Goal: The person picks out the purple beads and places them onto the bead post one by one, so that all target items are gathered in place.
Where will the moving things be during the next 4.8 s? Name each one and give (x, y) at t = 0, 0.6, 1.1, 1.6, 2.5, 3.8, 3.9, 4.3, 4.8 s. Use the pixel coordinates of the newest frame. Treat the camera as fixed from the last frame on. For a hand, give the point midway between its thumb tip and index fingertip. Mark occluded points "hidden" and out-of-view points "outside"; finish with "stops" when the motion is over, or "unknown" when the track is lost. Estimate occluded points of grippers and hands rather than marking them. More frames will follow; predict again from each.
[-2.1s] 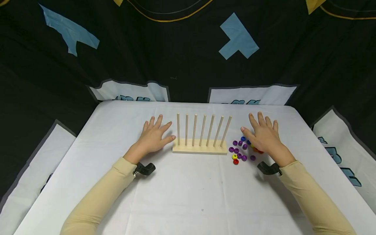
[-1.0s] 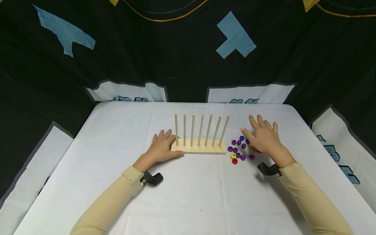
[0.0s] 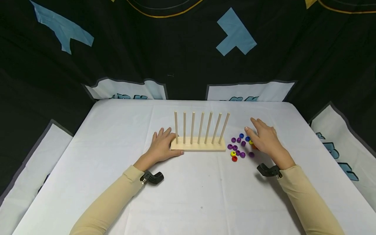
purple bead: (239, 140) (239, 140) (239, 140) (239, 140) (236, 139) (236, 132) (236, 131) (236, 127) (237, 117)
right hand: (243, 123) (236, 129) (231, 134) (229, 138) (228, 139) (231, 132) (230, 132) (230, 128) (232, 118)

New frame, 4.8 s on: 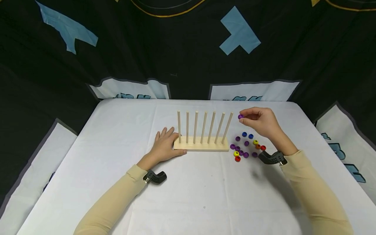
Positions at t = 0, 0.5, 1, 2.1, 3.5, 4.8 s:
purple bead: (240, 117) (239, 110) (236, 109) (232, 112) (223, 142) (223, 142)
right hand: (235, 117) (234, 110) (231, 110) (227, 113) (234, 120) (246, 140)

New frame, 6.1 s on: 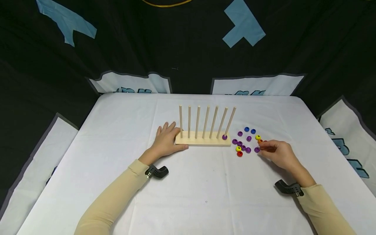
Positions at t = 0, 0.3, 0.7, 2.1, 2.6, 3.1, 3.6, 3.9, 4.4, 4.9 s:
purple bead: (257, 150) (257, 150) (257, 150) (258, 148) (259, 140) (255, 129) (247, 119) (244, 115) (241, 106) (236, 104)
right hand: (255, 149) (252, 150) (252, 150) (253, 148) (253, 140) (248, 130) (241, 120) (238, 116) (235, 107) (230, 105)

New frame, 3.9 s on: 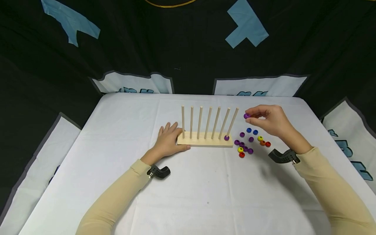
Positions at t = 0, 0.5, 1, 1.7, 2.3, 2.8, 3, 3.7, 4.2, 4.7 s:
purple bead: (246, 116) (243, 107) (238, 105) (237, 108) (237, 110) (227, 136) stops
right hand: (241, 116) (237, 108) (233, 106) (232, 109) (231, 110) (231, 110) (231, 111) (239, 116) (247, 127) (247, 140)

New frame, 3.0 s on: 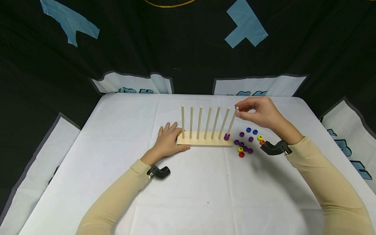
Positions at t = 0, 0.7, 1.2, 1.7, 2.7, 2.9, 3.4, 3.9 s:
right hand: (231, 111) (239, 116) (247, 127) (247, 140) (249, 147) (248, 148) (245, 150) (243, 149)

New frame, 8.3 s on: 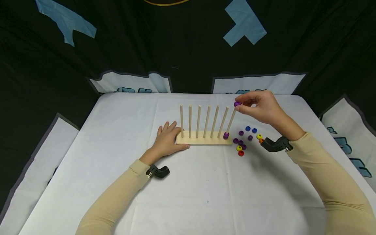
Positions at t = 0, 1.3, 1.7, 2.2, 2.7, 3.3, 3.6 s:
purple bead: (237, 104) (227, 132) stops
right hand: (231, 104) (233, 107) (239, 110) (242, 117) (243, 123) (241, 128) (240, 129)

